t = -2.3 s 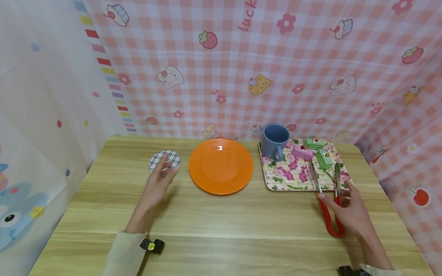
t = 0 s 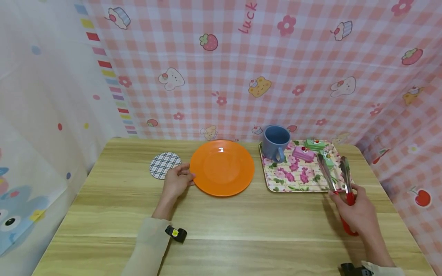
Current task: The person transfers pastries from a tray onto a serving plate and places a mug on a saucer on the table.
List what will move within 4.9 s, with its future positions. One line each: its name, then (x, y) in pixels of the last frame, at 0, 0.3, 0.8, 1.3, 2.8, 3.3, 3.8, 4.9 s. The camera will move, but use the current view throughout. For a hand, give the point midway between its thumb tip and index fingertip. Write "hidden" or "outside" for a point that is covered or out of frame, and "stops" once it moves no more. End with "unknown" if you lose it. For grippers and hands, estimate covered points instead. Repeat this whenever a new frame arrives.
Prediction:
metal tongs with red handle: (342, 192) (345, 188) (345, 184) (347, 185) (343, 187) (344, 185) (345, 181) (336, 175)
green cake slice: (327, 160) (327, 160) (327, 160) (327, 160) (326, 161) (327, 159) (327, 152) (315, 143)
right hand: (336, 186) (338, 182) (339, 177) (341, 178) (335, 182) (335, 181) (336, 177) (327, 173)

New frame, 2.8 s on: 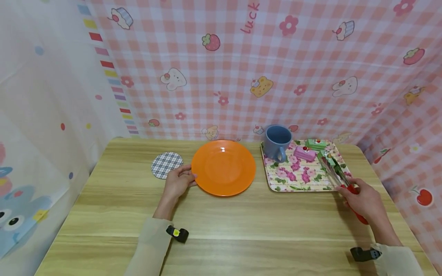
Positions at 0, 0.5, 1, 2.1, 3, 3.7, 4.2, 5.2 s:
metal tongs with red handle: (345, 186) (346, 185) (347, 180) (338, 175) (326, 171) (312, 168) (300, 165) (276, 169)
green cake slice: (328, 161) (329, 159) (329, 151) (317, 142) (302, 138) (288, 136) (276, 135) (250, 141)
right hand: (336, 182) (337, 180) (338, 177) (329, 173) (316, 168) (305, 166) (294, 165) (270, 169)

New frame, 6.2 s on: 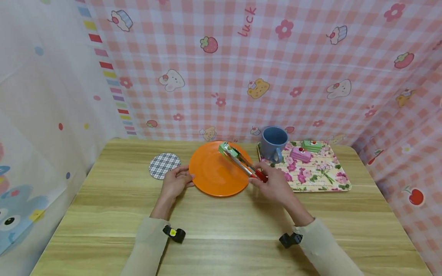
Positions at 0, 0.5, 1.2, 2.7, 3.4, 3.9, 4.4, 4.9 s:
metal tongs with red handle: (252, 172) (244, 175) (237, 175) (238, 176) (241, 175) (248, 174) (255, 171) (265, 168)
green cake slice: (228, 150) (221, 155) (214, 160) (212, 163) stops
right hand: (247, 172) (240, 174) (234, 176) (234, 178) (238, 178) (243, 174) (250, 170) (260, 165)

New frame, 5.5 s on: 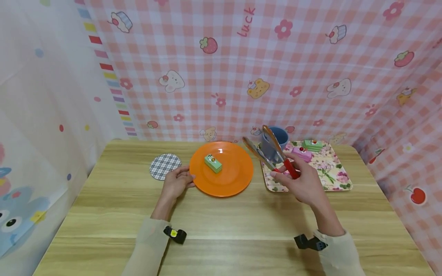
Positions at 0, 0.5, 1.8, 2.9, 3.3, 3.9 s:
metal tongs with red handle: (280, 165) (295, 162) (319, 165) (324, 173) (323, 176) (322, 177)
right hand: (273, 161) (288, 158) (313, 161) (319, 169) (317, 171) (316, 172)

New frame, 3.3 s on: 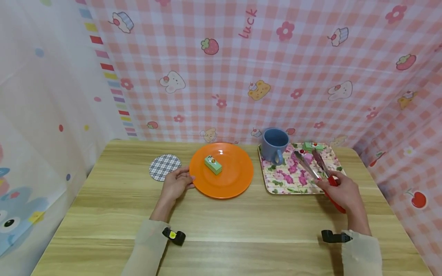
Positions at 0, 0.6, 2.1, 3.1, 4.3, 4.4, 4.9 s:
metal tongs with red handle: (323, 178) (322, 179) (322, 178) (326, 172) (323, 167) (321, 167) (313, 167)
pink cake slice: (304, 156) (304, 156) (299, 152) (300, 142) (294, 135) (293, 135) (283, 136)
right hand: (318, 173) (317, 174) (317, 176) (318, 170) (314, 167) (313, 166) (305, 166)

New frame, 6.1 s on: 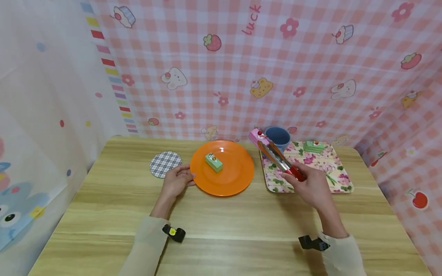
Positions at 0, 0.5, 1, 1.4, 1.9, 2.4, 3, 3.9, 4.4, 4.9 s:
metal tongs with red handle: (287, 168) (277, 169) (270, 169) (265, 169) (256, 172) (250, 173) (248, 173) (250, 173) (253, 172) (258, 169)
pink cake slice: (258, 138) (249, 141) (242, 142) (238, 145) (229, 150) (224, 153) stops
right hand: (281, 167) (272, 170) (265, 170) (261, 169) (253, 172) (247, 173) (246, 173) (247, 172) (249, 172) (252, 170)

